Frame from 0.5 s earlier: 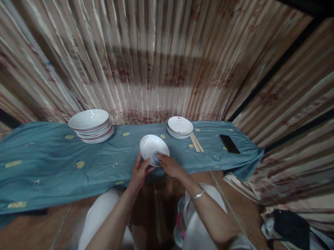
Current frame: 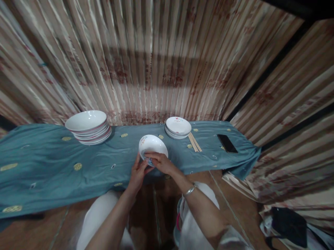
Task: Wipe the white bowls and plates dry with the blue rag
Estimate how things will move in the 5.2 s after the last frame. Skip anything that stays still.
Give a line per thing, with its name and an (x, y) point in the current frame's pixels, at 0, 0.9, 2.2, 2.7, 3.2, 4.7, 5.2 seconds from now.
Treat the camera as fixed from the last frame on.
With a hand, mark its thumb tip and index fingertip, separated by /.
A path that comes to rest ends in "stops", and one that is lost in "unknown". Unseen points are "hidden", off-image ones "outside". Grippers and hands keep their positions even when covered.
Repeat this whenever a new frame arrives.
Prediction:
blue rag: (149, 160) (152, 144) (155, 163) (162, 154) hidden (156, 129) (152, 128)
left hand: (149, 159)/(141, 150) (149, 160)/(141, 151) (147, 159)/(141, 151) (143, 162)/(138, 159) (152, 169)/(154, 162) (145, 144)/(144, 145) (142, 141)/(142, 144)
right hand: (151, 159)/(142, 157) (153, 149)/(151, 139) (159, 164)/(155, 167) (164, 151)/(163, 152) unknown

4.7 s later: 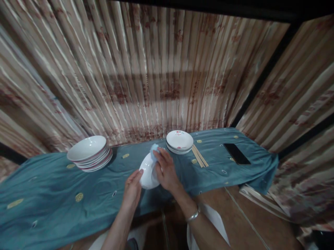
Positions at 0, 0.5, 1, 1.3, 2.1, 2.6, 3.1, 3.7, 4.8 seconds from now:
white floral plate: (152, 171) (147, 169) (147, 167) (148, 166) (152, 164) (153, 164) (147, 167) (146, 167) (145, 170)
blue rag: (154, 151) (151, 149) (162, 153) (163, 154) (140, 156) (137, 158) (149, 149) (159, 154) (162, 170)
left hand: (143, 169)/(143, 169) (140, 166)/(142, 167) (135, 166)/(137, 168) (135, 165)/(137, 167) (133, 164)/(139, 164) (133, 163)/(139, 162) (138, 165)/(140, 165) (133, 167)/(136, 166) (131, 172)/(133, 165)
right hand: (157, 164)/(153, 152) (151, 160)/(148, 150) (163, 158)/(160, 151) (164, 158)/(162, 151) (140, 171)/(135, 163) (138, 171)/(133, 164) (152, 159)/(148, 149) (160, 159)/(160, 151) (160, 178)/(161, 167)

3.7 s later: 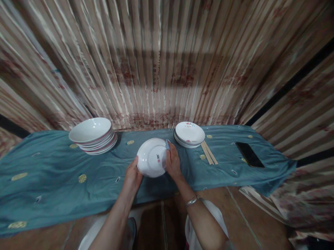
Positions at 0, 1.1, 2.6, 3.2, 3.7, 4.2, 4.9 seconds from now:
blue rag: (168, 145) (168, 162) (141, 165) (136, 160) (138, 157) (151, 144) (165, 150)
left hand: (139, 155)/(142, 154) (135, 160)/(138, 153) (133, 160)/(139, 155) (132, 161)/(137, 158) (138, 161)/(139, 159) (141, 159)/(140, 162) (141, 159)/(140, 161)
right hand: (169, 151)/(168, 142) (165, 170)/(167, 159) (147, 181)/(136, 173) (137, 173)/(132, 165) (141, 164)/(136, 156) (151, 151)/(149, 144) (163, 155)/(163, 149)

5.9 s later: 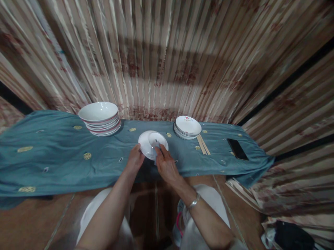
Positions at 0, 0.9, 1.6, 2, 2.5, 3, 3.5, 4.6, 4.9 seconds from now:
white floral plate: (153, 145) (153, 146) (153, 146) (154, 146) (157, 145) (164, 145) (166, 146) (161, 147) (156, 147)
blue rag: (157, 152) (150, 144) (160, 139) (165, 145) (159, 140) (155, 135) (175, 131) (174, 143) (174, 151)
left hand: (142, 143)/(142, 142) (143, 143)/(143, 143) (142, 144)/(142, 144) (143, 144)/(143, 144) (149, 141)/(148, 144) (155, 145)/(157, 145) (156, 146)/(158, 147) (150, 143)/(150, 144) (142, 140)/(143, 141)
right hand: (158, 158)/(155, 148) (152, 144)/(149, 136) (160, 143)/(159, 137) (167, 146)/(165, 141) (163, 148)/(160, 139) (156, 141)/(153, 134) (178, 129)/(173, 128) (174, 137)/(173, 142) (171, 140)/(171, 146)

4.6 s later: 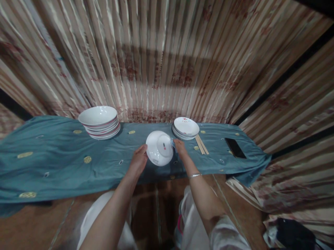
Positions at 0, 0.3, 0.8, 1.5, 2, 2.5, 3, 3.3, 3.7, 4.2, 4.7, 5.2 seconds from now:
white floral plate: (160, 148) (155, 149) (148, 143) (163, 142) (165, 145) (166, 152) stops
blue rag: (173, 144) (173, 152) (163, 156) (166, 162) (176, 162) (183, 152) (175, 149) (170, 145) (159, 145) (155, 158) (169, 164) (177, 153)
left hand: (149, 145)/(149, 146) (141, 142)/(142, 143) (141, 140)/(141, 141) (165, 148)/(167, 149) (169, 154)/(172, 157) (171, 167)/(173, 168) (154, 155)/(149, 149) (157, 159)/(154, 151) stops
right hand: (173, 138)/(172, 143) (169, 142)/(170, 147) (162, 150)/(162, 154) (161, 152)/(161, 158) (172, 154)/(172, 159) (184, 149)/(181, 149) (177, 150)/(174, 149) (173, 146)/(170, 146) (161, 146)/(158, 142) (159, 159)/(150, 157) (173, 162)/(167, 165) (181, 151)/(176, 152)

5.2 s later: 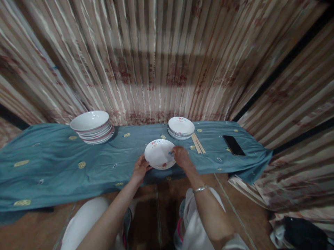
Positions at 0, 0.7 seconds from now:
blue rag: (172, 153) (179, 160)
right hand: (175, 152)/(171, 153) (182, 155)/(177, 157)

